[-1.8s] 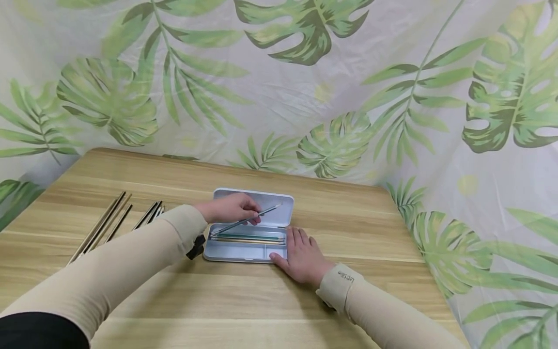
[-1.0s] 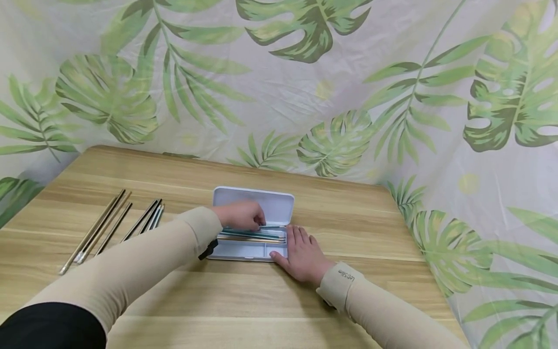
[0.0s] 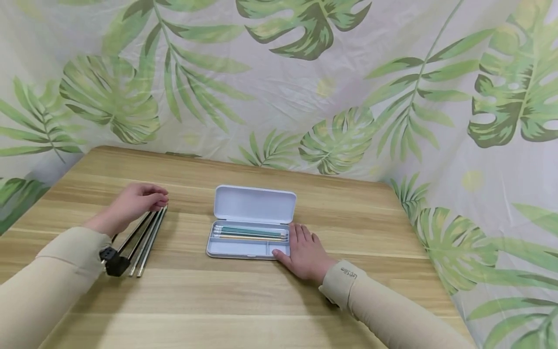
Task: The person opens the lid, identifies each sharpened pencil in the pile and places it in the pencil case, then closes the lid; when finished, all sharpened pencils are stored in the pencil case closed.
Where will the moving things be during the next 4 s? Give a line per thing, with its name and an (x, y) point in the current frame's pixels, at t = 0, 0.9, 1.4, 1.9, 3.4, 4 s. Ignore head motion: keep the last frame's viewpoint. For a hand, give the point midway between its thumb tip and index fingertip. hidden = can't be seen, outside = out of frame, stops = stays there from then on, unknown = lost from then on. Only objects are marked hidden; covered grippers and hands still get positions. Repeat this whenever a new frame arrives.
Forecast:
teal sharpened pencil: (153, 241) (172, 241) (174, 240) (172, 240) (249, 215) (253, 224)
left hand: (160, 193) (168, 218) (169, 217) (168, 227) (250, 214) (254, 224)

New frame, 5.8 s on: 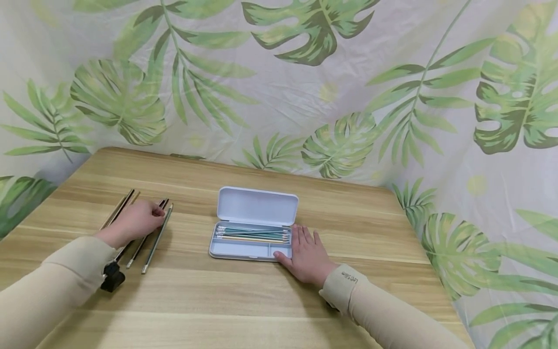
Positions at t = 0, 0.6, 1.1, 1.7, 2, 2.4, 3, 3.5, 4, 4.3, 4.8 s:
teal sharpened pencil: (157, 238) (161, 238) (163, 244) (185, 210) (209, 203) (233, 208) (256, 224) (257, 232) stops
left hand: (157, 216) (164, 223) (168, 229) (189, 194) (211, 189) (237, 199) (261, 220) (256, 230) (257, 205) (240, 185) (239, 215)

